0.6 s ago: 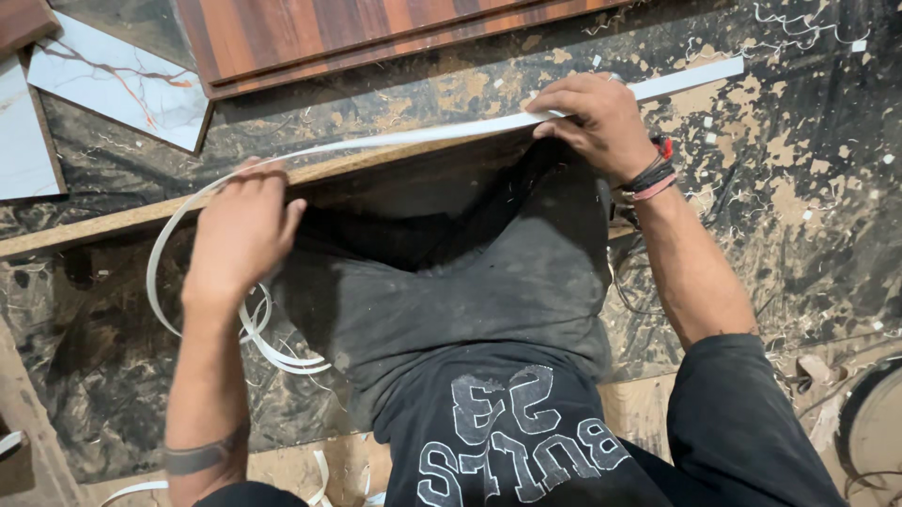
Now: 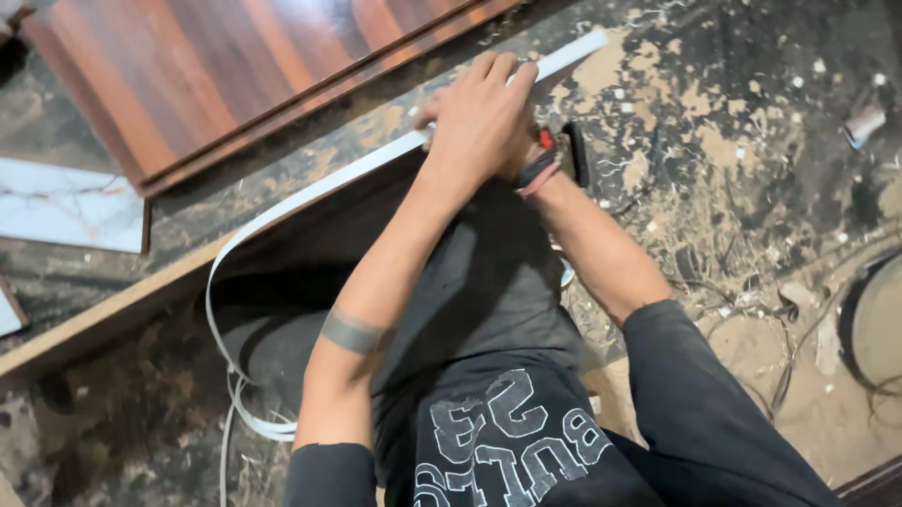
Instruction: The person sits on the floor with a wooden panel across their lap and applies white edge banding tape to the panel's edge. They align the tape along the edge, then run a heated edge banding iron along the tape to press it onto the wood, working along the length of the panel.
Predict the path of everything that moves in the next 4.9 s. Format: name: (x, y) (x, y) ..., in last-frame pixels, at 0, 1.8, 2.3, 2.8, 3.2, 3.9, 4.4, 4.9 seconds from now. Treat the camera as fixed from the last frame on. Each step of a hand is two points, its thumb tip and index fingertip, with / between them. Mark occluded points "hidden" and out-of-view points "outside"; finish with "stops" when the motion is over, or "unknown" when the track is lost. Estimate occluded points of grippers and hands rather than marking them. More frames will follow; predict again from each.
white edge banding tape: (338, 179) (367, 172) (362, 176) (329, 199) (296, 215) (303, 205) (260, 224) (287, 203)
metal electric iron: (571, 152) (675, 73) (611, 76) (540, 81) (462, 112) (441, 122) (427, 129) (312, 198)
left hand: (513, 112)/(523, 74) (531, 93)/(519, 78) (535, 91)/(524, 79) (469, 136)/(449, 127) (426, 157)/(407, 147) (423, 152)/(407, 138) (373, 176)/(354, 166) (284, 223)/(263, 206)
right hand: (437, 138)/(435, 117) outside/(698, 30) unknown

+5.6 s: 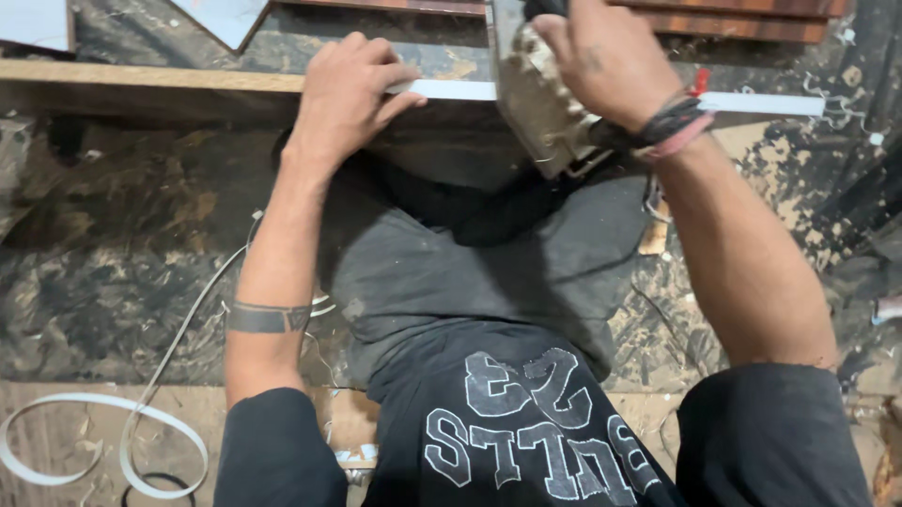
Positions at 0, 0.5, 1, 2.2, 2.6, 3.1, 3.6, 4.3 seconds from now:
white edge banding tape: (444, 90) (474, 94) (471, 95) (478, 96) (460, 92) (405, 82) (398, 82) (433, 89)
metal electric iron: (543, 96) (603, 102) (659, 108) (813, 144) (678, 113) (477, 98) (466, 100) (660, 102)
left hand: (422, 103)/(413, 79) (413, 104)/(402, 85) (417, 104)/(402, 88) (409, 106)/(395, 87) (417, 104)/(399, 86) (391, 94)/(377, 72) (387, 94)/(373, 75) (371, 100)/(364, 81)

